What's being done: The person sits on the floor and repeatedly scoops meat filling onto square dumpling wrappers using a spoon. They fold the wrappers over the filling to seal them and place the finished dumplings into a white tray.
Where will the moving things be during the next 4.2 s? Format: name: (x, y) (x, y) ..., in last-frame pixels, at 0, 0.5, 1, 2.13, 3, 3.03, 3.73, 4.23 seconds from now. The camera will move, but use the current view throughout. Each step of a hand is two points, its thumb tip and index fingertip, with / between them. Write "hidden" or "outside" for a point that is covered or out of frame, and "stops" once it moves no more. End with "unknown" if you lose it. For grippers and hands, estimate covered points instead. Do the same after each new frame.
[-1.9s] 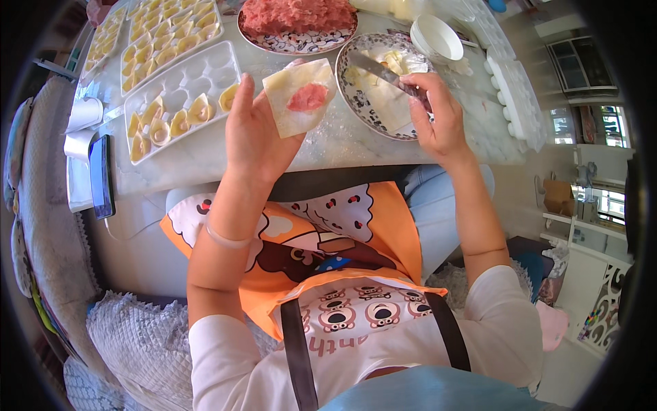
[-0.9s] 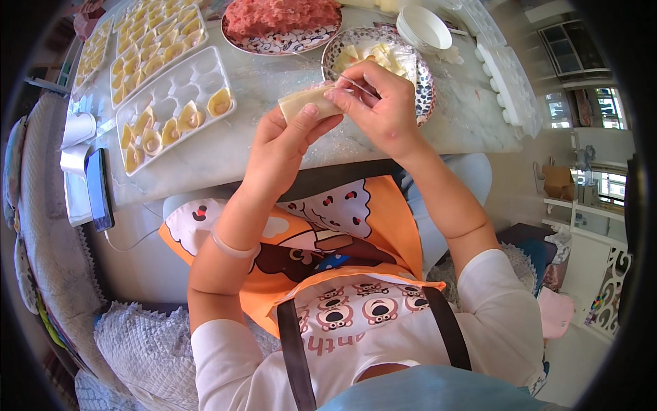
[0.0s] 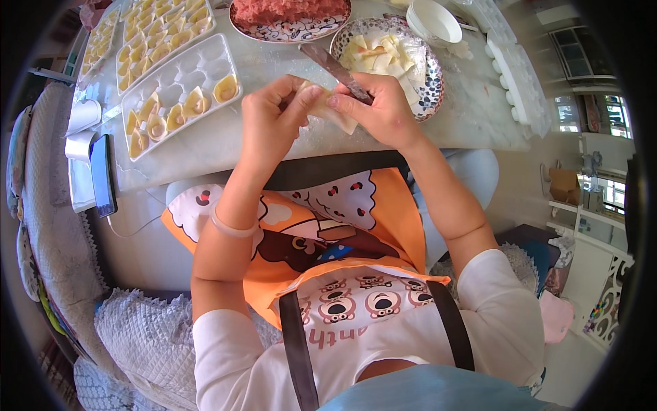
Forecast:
flat metal spreader: (337, 72) (372, 52) (370, 48) (443, 26) (361, 59) (365, 72) (373, 67) (309, 77)
square dumpling wrapper: (328, 105) (338, 91) (334, 94) (314, 98) (311, 89) (309, 87) (308, 78) (317, 90)
left hand: (316, 89)/(314, 93) (333, 101)/(331, 97) (316, 85)/(322, 97) (309, 86)/(315, 79) (301, 81)/(315, 70) (299, 80)/(313, 68) (296, 82)/(295, 62) (306, 93)/(309, 86)
right hand: (332, 100)/(336, 101) (338, 81)/(340, 81) (350, 77)/(341, 83) (458, 33)/(454, 28) (366, 80)/(375, 68) (357, 86)/(367, 76) (324, 87)/(331, 83) (332, 86)/(327, 74)

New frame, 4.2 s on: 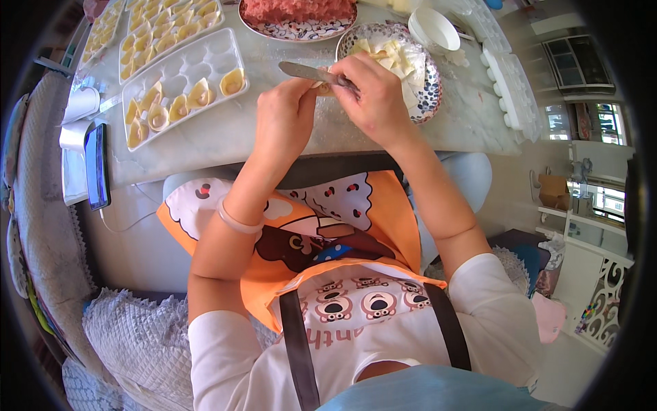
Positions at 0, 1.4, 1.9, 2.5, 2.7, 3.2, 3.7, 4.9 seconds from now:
flat metal spreader: (316, 75) (355, 75) (339, 72) (337, 76) (323, 75) (386, 92) (393, 100) (363, 13)
square dumpling wrapper: (322, 88) (326, 87) (322, 89) (313, 82) (307, 84) (164, 84) hidden (175, 85)
square dumpling wrapper: (411, 95) hidden hidden hidden hidden hidden (385, 94) (300, 56)
left hand: (311, 91)/(314, 84) (319, 87)/(306, 60) (330, 93)/(315, 65) (322, 88)/(314, 68) (296, 79)/(296, 70) (169, 85)/(167, 83) (202, 69)/(195, 60) (286, 55)/(300, 45)
right hand: (337, 84)/(334, 72) (335, 89)/(342, 78) (332, 85)/(332, 75) (331, 80)/(333, 73) (320, 80)/(323, 67) (364, 83)/(365, 73) (388, 104)/(391, 98) (380, 19)/(373, 14)

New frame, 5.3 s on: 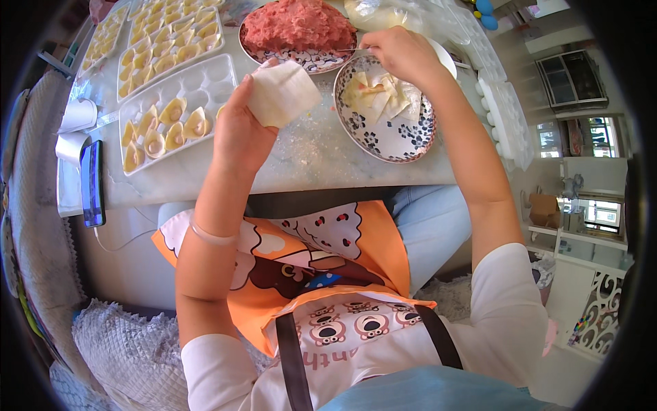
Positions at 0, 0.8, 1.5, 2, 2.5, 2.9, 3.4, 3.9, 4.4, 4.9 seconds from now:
flat metal spreader: (354, 49) (345, 57) (302, 98) (314, 94) (320, 96) (330, 41) (319, 75) (340, 91) (339, 110) (434, 36)
square dumpling wrapper: (282, 94) (270, 97) (286, 100) (294, 106) (299, 109) (294, 104) (289, 102) (290, 104) (294, 107) (279, 102)
left hand: (248, 76)/(274, 63) (243, 82)/(271, 75) (251, 84)/(284, 76) (261, 81)/(293, 78) (268, 82)/(302, 83) (262, 80)/(299, 76) (254, 81)/(291, 73) (256, 83)/(293, 76) (261, 82)/(300, 78) (247, 82)/(284, 76)
right hand: (374, 50)/(368, 48) (358, 55)/(347, 54) (346, 110)/(319, 99) (354, 104)/(332, 91) (368, 106)/(339, 93) (357, 51)/(345, 42) (365, 83)/(343, 72) (378, 102)/(357, 92) (366, 108)/(355, 106) (451, 45)/(445, 39)

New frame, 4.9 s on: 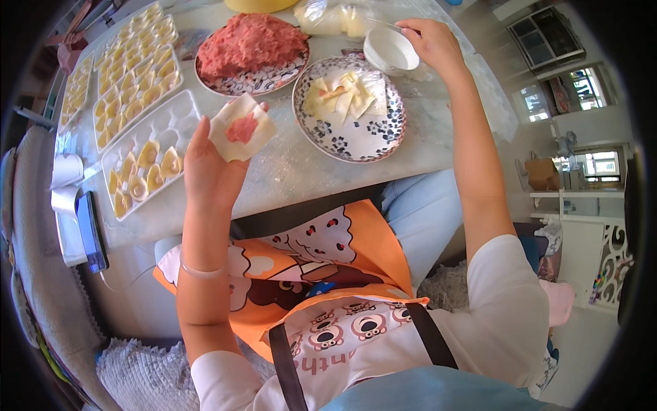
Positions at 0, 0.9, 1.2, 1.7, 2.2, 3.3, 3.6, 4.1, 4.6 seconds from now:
flat metal spreader: (388, 25) (407, 49) (405, 43) (291, 103) (276, 173) (327, 97) (309, 116) (325, 107) (317, 92)
square dumpling wrapper: (241, 128) (243, 134) (257, 135) (266, 138) (267, 136) (293, 135) (293, 141) (292, 136) (299, 135)
left hand: (206, 116)/(242, 101) (208, 117)/(249, 105) (211, 112)/(259, 100) (208, 113)/(271, 102) (230, 121)/(271, 108) (280, 135)/(293, 125) (273, 135)/(280, 132) (279, 133)/(288, 143) (302, 150)/(303, 150)
right hand: (406, 30)/(400, 26) (430, 56)/(427, 51) (417, 58)/(410, 48) (325, 107)/(313, 99) (297, 159)/(292, 146) (305, 135)/(315, 125) (299, 144)/(308, 138) (296, 131)/(300, 133) (291, 121)/(294, 127)

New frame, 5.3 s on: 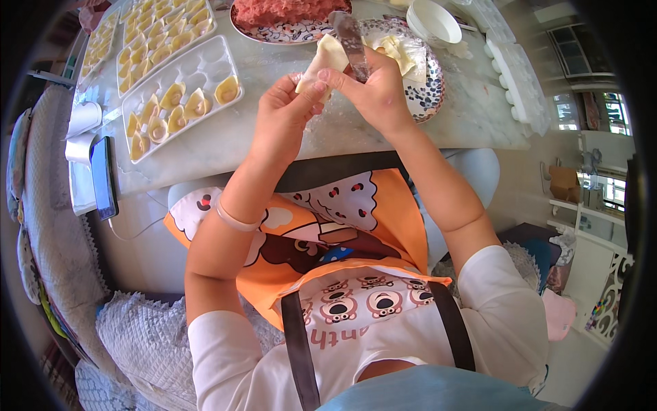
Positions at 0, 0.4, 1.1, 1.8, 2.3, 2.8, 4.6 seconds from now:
flat metal spreader: (351, 47) (379, 54) (394, 51) (395, 52) (441, 25) (381, 52) (350, 74)
square dumpling wrapper: (323, 66) (326, 69) (321, 58) (297, 76) (316, 91) (323, 94) (326, 88)
left hand: (318, 85)/(320, 82) (312, 78)/(315, 83) (315, 78)/(330, 58) (284, 74)/(291, 58) (309, 86)/(316, 73) (317, 89)/(325, 79) (326, 90)/(332, 78)
right hand: (324, 71)/(326, 61) (335, 64)/(336, 55) (338, 57)/(332, 47) (363, 60)/(362, 47) (458, 33)/(451, 28) (415, 64)/(400, 52) (335, 84)/(340, 77)

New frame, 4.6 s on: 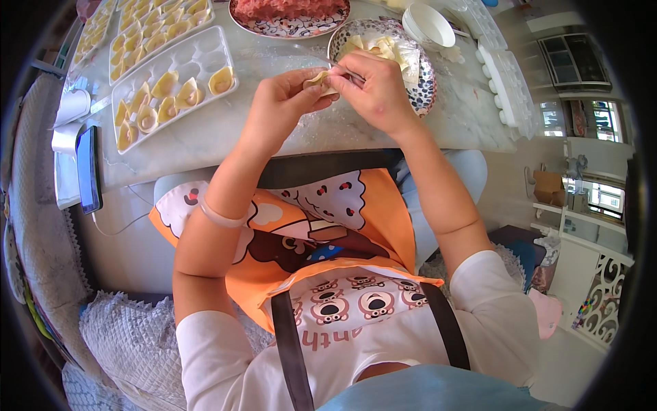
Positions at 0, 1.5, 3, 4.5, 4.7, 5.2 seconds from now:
flat metal spreader: (347, 71) (316, 62) hidden outside stops
square dumpling wrapper: (321, 83) (276, 62) hidden hidden hidden hidden
left hand: (322, 85)/(327, 74) (253, 56)/(251, 50) outside outside outside outside
right hand: (331, 80)/(336, 73) (307, 82)/(316, 61) outside (477, 1)/outside stops

